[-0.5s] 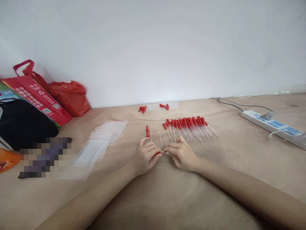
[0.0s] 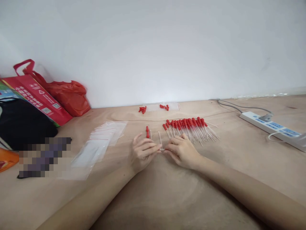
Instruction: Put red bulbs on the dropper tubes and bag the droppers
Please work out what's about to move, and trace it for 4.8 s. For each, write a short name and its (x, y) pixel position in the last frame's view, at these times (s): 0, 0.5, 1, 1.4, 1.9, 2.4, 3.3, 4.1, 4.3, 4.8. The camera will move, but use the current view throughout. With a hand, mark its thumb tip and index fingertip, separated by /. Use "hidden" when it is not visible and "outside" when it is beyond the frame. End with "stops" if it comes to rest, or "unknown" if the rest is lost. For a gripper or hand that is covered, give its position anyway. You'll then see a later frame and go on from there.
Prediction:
red rubber bulb: (147, 128) (147, 128) (142, 126) (139, 124) (159, 148) (160, 149) (160, 154) (155, 153) (157, 151) hidden
clear dropper tube: (160, 139) (160, 139) (163, 142) (165, 145) (169, 149) (167, 149) (166, 153) (165, 151) (165, 151) hidden
left hand: (159, 151)/(161, 146) (144, 139)/(141, 132) (149, 127)/(145, 130) (143, 122)/(143, 124) (159, 149)/(161, 149) (161, 150)/(163, 150) (162, 155)/(163, 156) (163, 153)/(164, 153) (154, 142)/(159, 145) (144, 138)/(144, 132)
right hand: (167, 150)/(168, 151) (170, 128)/(171, 126) (158, 137)/(162, 137) (162, 135)/(163, 137) (178, 148)/(172, 148) (174, 151)/(169, 149) (174, 153)/(169, 153) (168, 151)/(166, 151) (168, 151)/(166, 151) (176, 127)/(175, 124)

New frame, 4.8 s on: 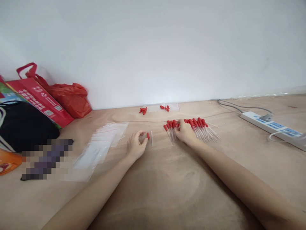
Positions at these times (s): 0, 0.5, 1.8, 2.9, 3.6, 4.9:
red rubber bulb: (148, 136) (147, 135) (160, 145) (161, 152) hidden hidden
clear dropper tube: (152, 139) (152, 139) (169, 143) (171, 150) (175, 134) hidden
left hand: (146, 138)/(145, 133) (149, 137)/(149, 133) (161, 147)/(162, 146) (164, 152)/(163, 154) (159, 145)/(158, 135) (156, 159)/(158, 149)
right hand: (177, 128)/(176, 125) (160, 135)/(162, 134) (174, 147)/(170, 145) (173, 152)/(174, 155) (174, 136)/(172, 135) (186, 164)/(177, 153)

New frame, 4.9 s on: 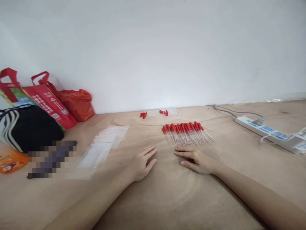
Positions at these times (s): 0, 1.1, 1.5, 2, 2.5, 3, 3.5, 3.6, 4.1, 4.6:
clear zip bag: (86, 164) (79, 166) (153, 158) (160, 160) (164, 159) stops
dropper with red bulb: hidden hidden hidden hidden hidden hidden (176, 125) (179, 126) (190, 141) (172, 156)
left hand: (155, 160)/(157, 150) (100, 152)/(99, 156) (160, 165)/(158, 156) (157, 171)/(161, 152) (159, 170)/(163, 149) (158, 169)/(163, 153) (152, 175)/(158, 155) (152, 175)/(158, 155) (153, 175)/(158, 153) (155, 174)/(159, 152)
right hand: (182, 164)/(174, 154) (183, 162)/(175, 153) (183, 162)/(176, 153) (180, 174)/(170, 159) (183, 186)/(169, 171) (176, 130)/(178, 131) (174, 121)/(175, 123) (179, 119)/(180, 121) (192, 132)/(194, 137) (179, 154)/(181, 152)

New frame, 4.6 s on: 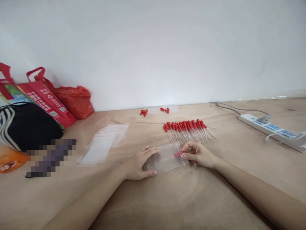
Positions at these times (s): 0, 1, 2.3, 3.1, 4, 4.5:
dropper with red bulb: hidden (186, 122) (172, 152) (170, 153) stops
dropper with red bulb: hidden hidden hidden (192, 122) (193, 139) (178, 146)
left hand: (157, 174)/(160, 151) (153, 172)/(158, 158) (154, 171)/(158, 151) (154, 171)/(158, 158) (154, 170)/(157, 153) (154, 170)/(158, 153)
right hand: (182, 154)/(184, 151) (182, 122)/(183, 123) (177, 150)/(177, 149) (187, 122)/(190, 124) (197, 132)/(200, 134) (180, 144)/(183, 144)

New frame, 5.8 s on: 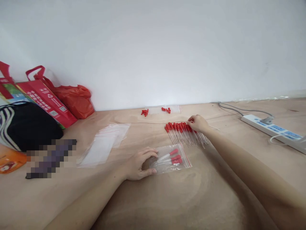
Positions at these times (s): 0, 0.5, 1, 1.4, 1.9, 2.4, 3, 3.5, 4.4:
dropper with red bulb: (191, 123) (200, 137) (189, 144) (177, 153) (171, 152) (171, 153) (171, 152) (171, 153) (172, 155)
dropper with red bulb: hidden hidden hidden hidden hidden (186, 124) (199, 123) (191, 140) (176, 149)
left hand: (156, 172)/(160, 160) (156, 170)/(160, 157) (156, 171)/(160, 156) (156, 171)/(160, 156) (156, 170)/(161, 155) (156, 171)/(160, 157) (155, 171)/(163, 158) (156, 171)/(163, 158) (157, 171)/(162, 154)
right hand: (188, 122)/(189, 123) (206, 127)/(206, 128) (193, 139)/(196, 139) (183, 153)/(180, 152) (181, 154)/(179, 158) (186, 124)/(185, 123) (198, 117)/(200, 118) (197, 135)/(199, 137) (178, 149)/(180, 147)

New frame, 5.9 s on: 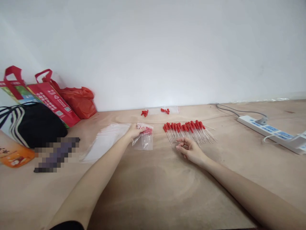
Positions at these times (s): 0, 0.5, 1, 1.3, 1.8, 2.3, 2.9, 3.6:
clear zip bag: (97, 148) (95, 148) (92, 150) (152, 145) (166, 156) stops
dropper with red bulb: hidden hidden hidden hidden (190, 123) (198, 123) (195, 138) (177, 151)
left hand: (150, 129)/(145, 127) (121, 135)/(112, 133) (109, 140)/(109, 141) (146, 153)/(149, 145) (160, 168)/(163, 156) (162, 171)/(166, 157) (165, 169)/(169, 156) (164, 169)/(166, 151)
right hand: (176, 147)/(177, 142) (176, 149)/(177, 144) (178, 147)/(178, 143) (191, 136)/(190, 136) (188, 123)/(188, 122) (198, 116)/(198, 116) (199, 130)/(200, 133) (182, 152)/(184, 150)

